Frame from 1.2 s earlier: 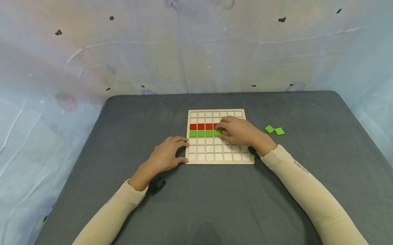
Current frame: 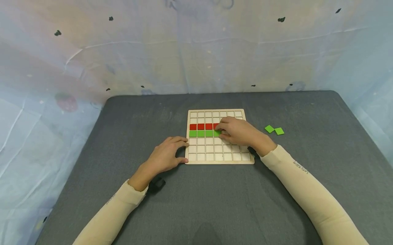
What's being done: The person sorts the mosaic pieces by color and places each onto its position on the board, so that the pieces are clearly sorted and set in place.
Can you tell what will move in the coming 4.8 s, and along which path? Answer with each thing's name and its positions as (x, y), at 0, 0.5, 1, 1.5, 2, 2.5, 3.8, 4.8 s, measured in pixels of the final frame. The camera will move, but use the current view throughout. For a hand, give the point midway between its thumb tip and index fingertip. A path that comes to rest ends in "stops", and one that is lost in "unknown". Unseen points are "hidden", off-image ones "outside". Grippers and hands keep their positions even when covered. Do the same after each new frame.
green square mosaic tile: (279, 131) (279, 131) (280, 132) (280, 133) (281, 134) (281, 134) (281, 133) (272, 136)
right hand: (215, 135) (231, 135) (263, 131) (276, 134) (278, 136) (279, 135) (278, 134) (269, 138)

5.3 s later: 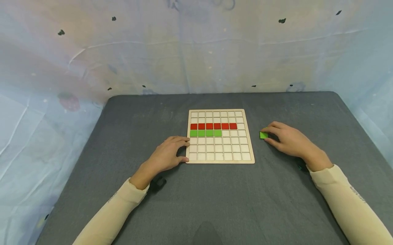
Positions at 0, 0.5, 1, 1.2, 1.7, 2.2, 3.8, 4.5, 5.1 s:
green square mosaic tile: (264, 135) (256, 135) (251, 134) (247, 134) (241, 133) (233, 133) (227, 133) stops
right hand: (261, 137) (254, 136) (247, 135) (245, 135) (237, 134) (230, 135) (224, 134) unknown

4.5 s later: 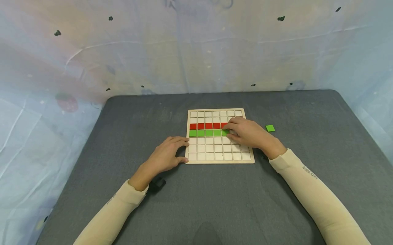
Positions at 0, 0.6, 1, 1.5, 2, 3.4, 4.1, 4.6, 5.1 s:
green square mosaic tile: (270, 128) (270, 128) (271, 128) (271, 128) (272, 131) (273, 128) (269, 128) (260, 127) (251, 127)

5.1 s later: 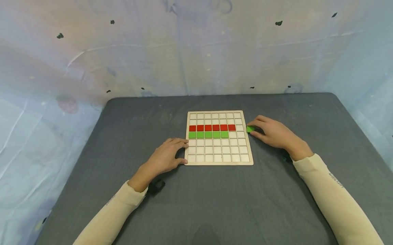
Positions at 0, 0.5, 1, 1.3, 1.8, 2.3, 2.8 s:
green square mosaic tile: (250, 129) (244, 130) (236, 132) (235, 132) (233, 134) stops
right hand: (247, 131) (241, 131) (233, 134) stops

